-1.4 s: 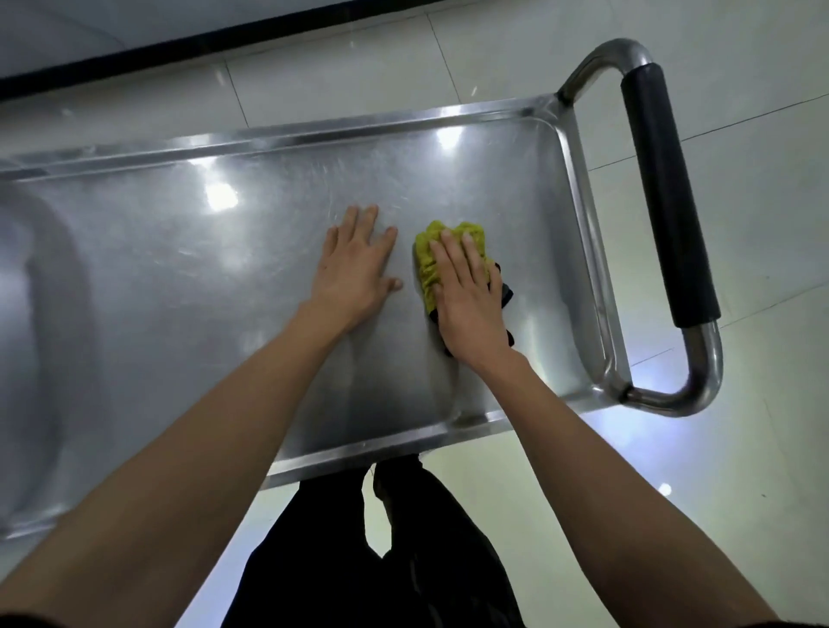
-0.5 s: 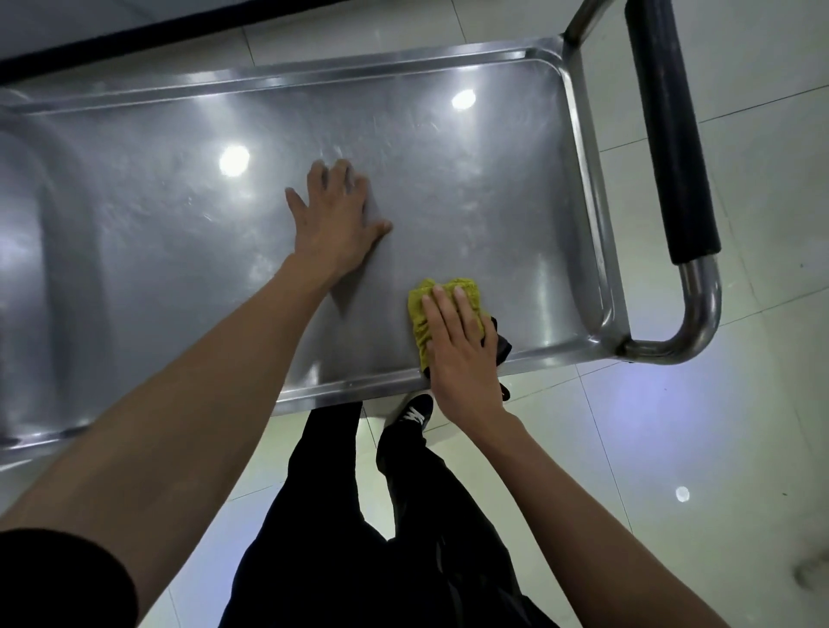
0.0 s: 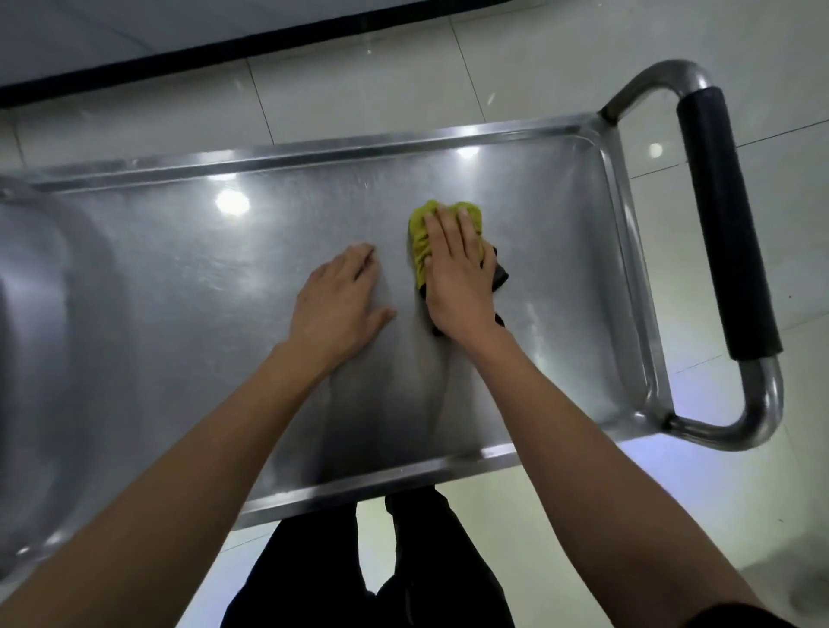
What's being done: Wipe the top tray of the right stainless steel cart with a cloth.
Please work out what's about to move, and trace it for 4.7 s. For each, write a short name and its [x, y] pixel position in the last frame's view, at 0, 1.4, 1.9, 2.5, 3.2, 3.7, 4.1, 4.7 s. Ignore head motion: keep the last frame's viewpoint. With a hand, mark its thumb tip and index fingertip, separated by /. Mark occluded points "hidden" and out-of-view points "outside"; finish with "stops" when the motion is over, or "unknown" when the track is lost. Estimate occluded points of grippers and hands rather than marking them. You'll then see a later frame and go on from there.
yellow and black cleaning cloth: [448, 250] [455, 434] [422, 331] [375, 170] [417, 380] [408, 443] [369, 334] [324, 179]
left hand: [390, 310]/[370, 253] [385, 325]/[366, 282] [335, 306]/[347, 272] [350, 332]/[347, 273] [349, 343]/[333, 304] [339, 347]/[308, 308] [305, 346]/[295, 304] [294, 347]/[293, 291]
right hand: [437, 266]/[435, 213] [449, 462]/[435, 407] [410, 353]/[401, 299] [367, 187]/[357, 129] [402, 395]/[396, 349] [405, 468]/[387, 415] [360, 348]/[348, 296] [314, 190]/[305, 134]

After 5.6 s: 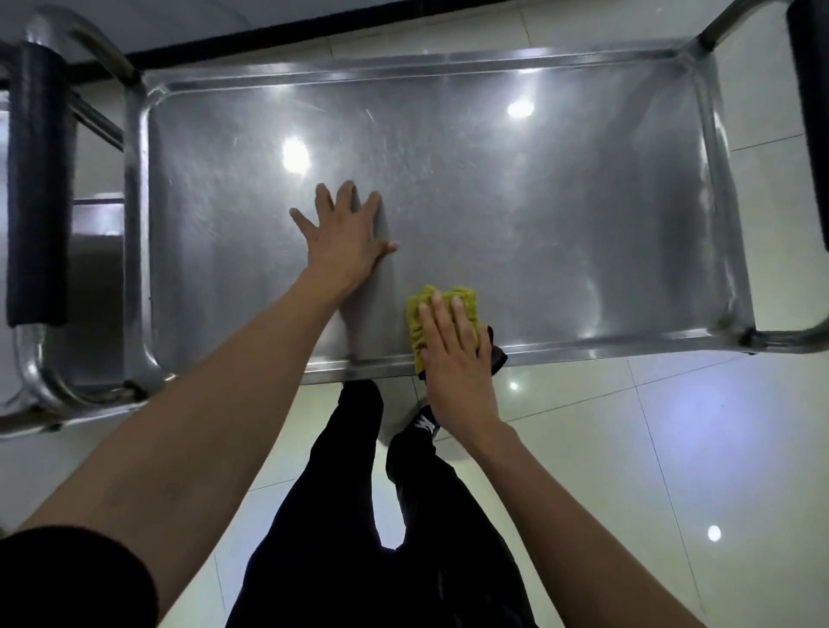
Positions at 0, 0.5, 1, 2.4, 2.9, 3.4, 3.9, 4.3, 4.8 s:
yellow and black cleaning cloth: [446, 333] [427, 265] [393, 102] [395, 309] [359, 154] [351, 105] [362, 306] [361, 330] [327, 224]
left hand: [393, 243]/[373, 198] [367, 227]/[345, 189] [356, 231]/[345, 180] [327, 231]/[308, 197] [320, 225]/[312, 186] [313, 239]/[313, 195] [310, 245]/[306, 202] [297, 248]/[272, 213] [270, 234]/[266, 208]
right hand: [433, 356]/[430, 304] [415, 281]/[409, 229] [384, 113]/[375, 62] [382, 327]/[374, 274] [347, 157]/[341, 114] [339, 112]/[334, 70] [352, 327]/[340, 275] [350, 351]/[341, 298] [313, 238]/[304, 185]

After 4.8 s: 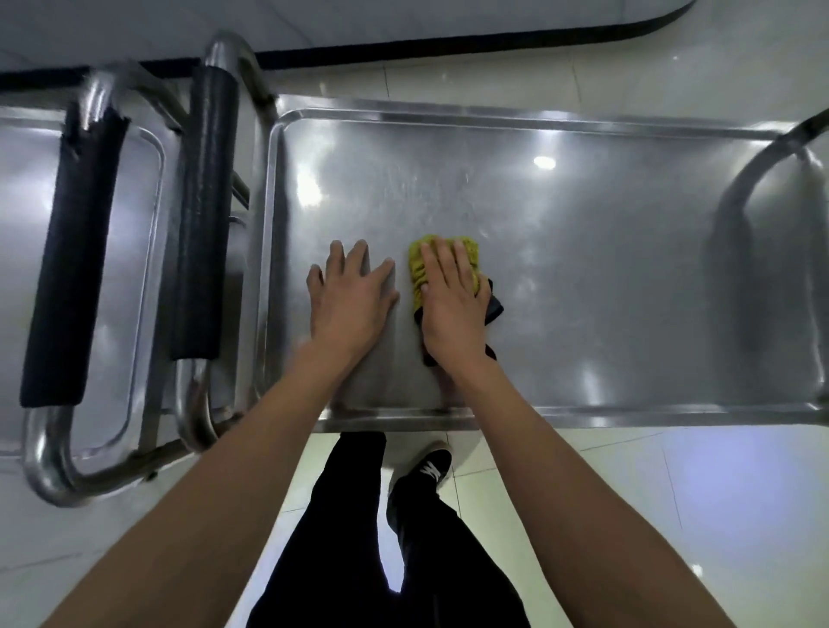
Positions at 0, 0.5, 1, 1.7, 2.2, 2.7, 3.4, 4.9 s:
yellow and black cleaning cloth: [447, 284] [440, 152] [426, 178] [396, 353] [385, 395] [378, 255] [367, 169] [319, 319]
left hand: [390, 289]/[384, 260] [390, 295]/[384, 265] [390, 297]/[380, 265] [397, 477]/[380, 456] [390, 469]/[376, 446] [387, 362]/[377, 343] [381, 322]/[369, 313] [345, 399]/[346, 392]
right hand: [429, 295]/[431, 244] [429, 158]/[421, 110] [419, 194]/[392, 155] [403, 372]/[357, 354] [390, 408]/[346, 405] [380, 257]/[342, 243] [361, 179]/[330, 157] [324, 326]/[284, 316]

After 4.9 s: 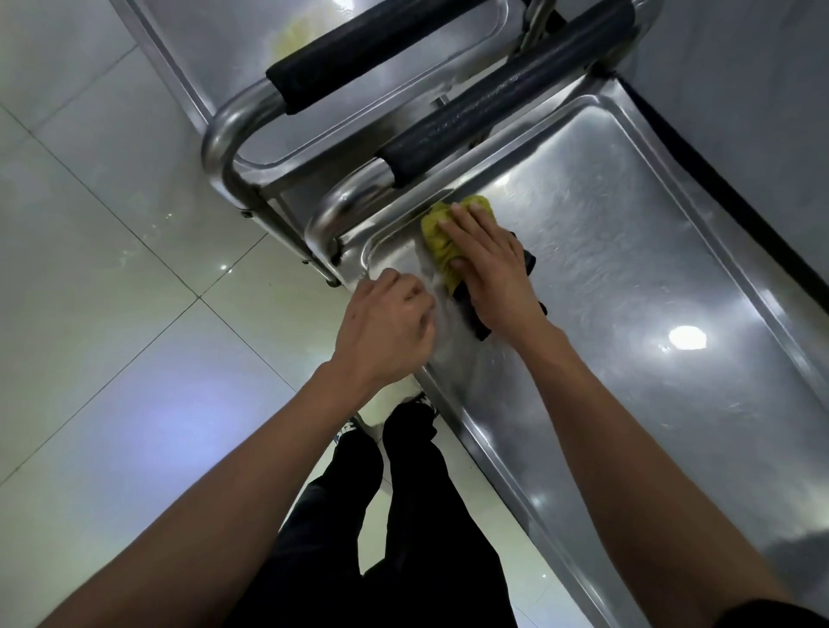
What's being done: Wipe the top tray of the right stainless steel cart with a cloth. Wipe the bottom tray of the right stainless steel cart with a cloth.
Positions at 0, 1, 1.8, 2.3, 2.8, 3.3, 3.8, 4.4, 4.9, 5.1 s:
yellow and black cleaning cloth: [465, 249] [567, 173] [385, 305] [366, 397] [398, 489] [339, 471] [371, 407] [395, 326] [397, 310] [388, 291]
left hand: [423, 318]/[422, 315] [491, 287]/[488, 258] [308, 377]/[319, 353] [283, 447]/[299, 419] [328, 509]/[345, 478] [260, 447]/[281, 428] [327, 379]/[343, 364] [359, 320]/[367, 312] [351, 315]/[364, 307] [345, 323]/[355, 312]
right hand: [462, 258]/[448, 219] [553, 172]/[555, 132] [362, 306]/[360, 269] [370, 394]/[361, 360] [406, 490]/[410, 453] [342, 470]/[358, 442] [378, 409]/[390, 388] [403, 322]/[417, 308] [388, 313]/[402, 295] [380, 294]/[390, 276]

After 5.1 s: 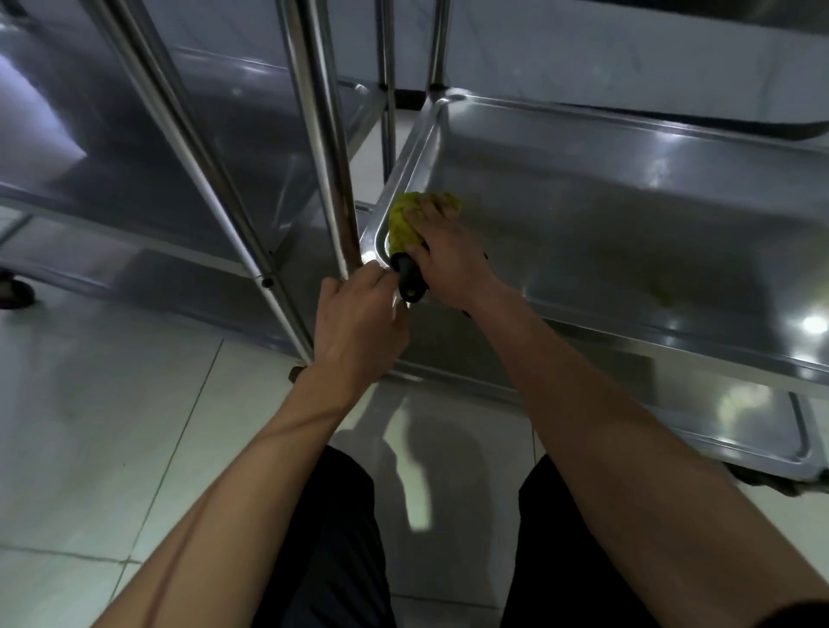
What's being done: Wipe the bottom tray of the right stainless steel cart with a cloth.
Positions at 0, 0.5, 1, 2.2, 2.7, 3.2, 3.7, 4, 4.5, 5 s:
yellow and black cleaning cloth: [418, 233] [425, 241] [557, 269] [515, 238] [429, 212] [551, 238] [755, 283] [721, 271] [520, 207] [426, 187]
left hand: [393, 304]/[394, 294] [390, 307]/[393, 282] [508, 299]/[496, 305] [452, 281]/[441, 274] [439, 289]/[426, 277] [502, 286]/[486, 282] [608, 296]/[592, 296] [598, 291]/[592, 286] [430, 263]/[433, 257] [431, 265]/[438, 250]
right hand: [411, 239]/[406, 213] [430, 253]/[413, 228] [561, 281]/[548, 248] [513, 241]/[499, 218] [428, 218]/[407, 198] [557, 245]/[540, 220] [762, 292]/[749, 261] [723, 272]/[712, 246] [521, 212]/[507, 192] [421, 189]/[405, 172]

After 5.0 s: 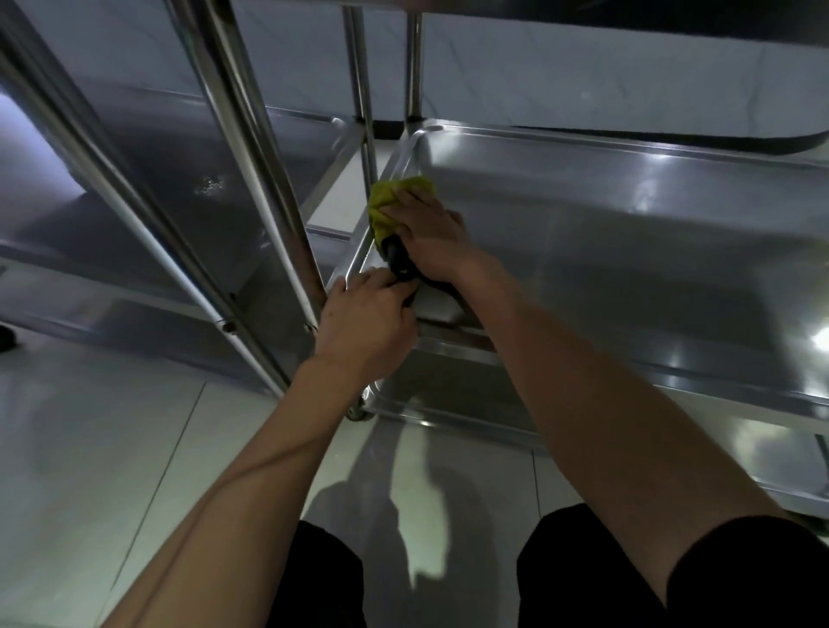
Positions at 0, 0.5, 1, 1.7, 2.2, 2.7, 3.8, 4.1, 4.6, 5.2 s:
yellow and black cleaning cloth: [400, 219] [597, 247] [708, 305] [706, 331] [702, 328] [799, 340] outside outside [684, 263] [828, 296]
left hand: [403, 303]/[413, 285] [504, 303]/[493, 297] [626, 333]/[599, 326] [632, 353]/[608, 320] [633, 347]/[602, 334] [747, 367]/[730, 370] outside/[817, 349] [718, 331]/[697, 325] [690, 350]/[674, 339] [784, 344]/[762, 333]
right hand: [395, 221]/[378, 204] [601, 253]/[587, 231] [713, 319]/[694, 287] [709, 342]/[698, 307] [694, 343]/[686, 298] [790, 359]/[776, 307] outside outside [681, 281]/[652, 250] outside/[806, 269]

